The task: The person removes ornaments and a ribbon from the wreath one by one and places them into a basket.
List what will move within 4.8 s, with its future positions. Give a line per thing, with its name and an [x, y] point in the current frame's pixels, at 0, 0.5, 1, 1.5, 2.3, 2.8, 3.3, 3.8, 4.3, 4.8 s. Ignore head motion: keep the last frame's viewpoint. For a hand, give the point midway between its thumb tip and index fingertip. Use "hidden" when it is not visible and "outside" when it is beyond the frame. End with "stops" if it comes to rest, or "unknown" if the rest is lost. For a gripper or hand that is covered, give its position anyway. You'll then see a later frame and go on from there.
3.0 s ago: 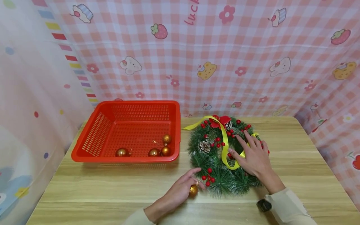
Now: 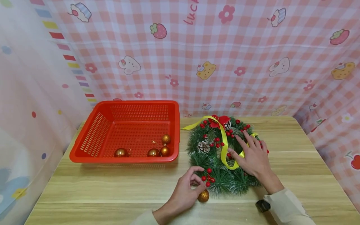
small gold glitter ball ornament: [204, 196] [201, 193] [201, 193] [203, 193] [211, 196] [199, 181] [160, 145] [139, 140] [153, 138] [153, 138]
left hand: [204, 175] [204, 175] [204, 175] [204, 177] [212, 179] [199, 165] [159, 129] [139, 126] [139, 127] [165, 130]

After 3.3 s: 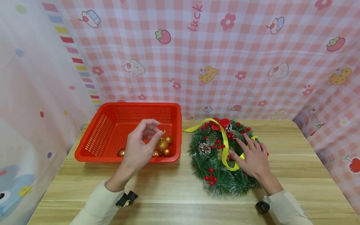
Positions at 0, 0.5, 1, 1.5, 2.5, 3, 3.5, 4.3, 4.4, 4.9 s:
small gold glitter ball ornament: [163, 145] [142, 141] [155, 139] stops
yellow satin ribbon: [226, 144] [226, 144] [226, 144] [226, 144] [226, 144] [226, 144] [226, 144] [222, 153] [222, 153] [226, 152]
left hand: [163, 129] [142, 127] [142, 127] [167, 131] [182, 137] [183, 138] [223, 154] [225, 160] [224, 160] [226, 152]

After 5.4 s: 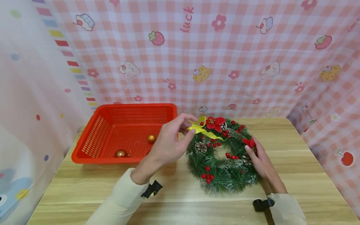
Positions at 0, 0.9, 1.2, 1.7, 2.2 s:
yellow satin ribbon: [198, 129] [119, 103] [98, 100] [102, 117] [121, 137]
left hand: [195, 126] [110, 92] [87, 88] [93, 101] [115, 126]

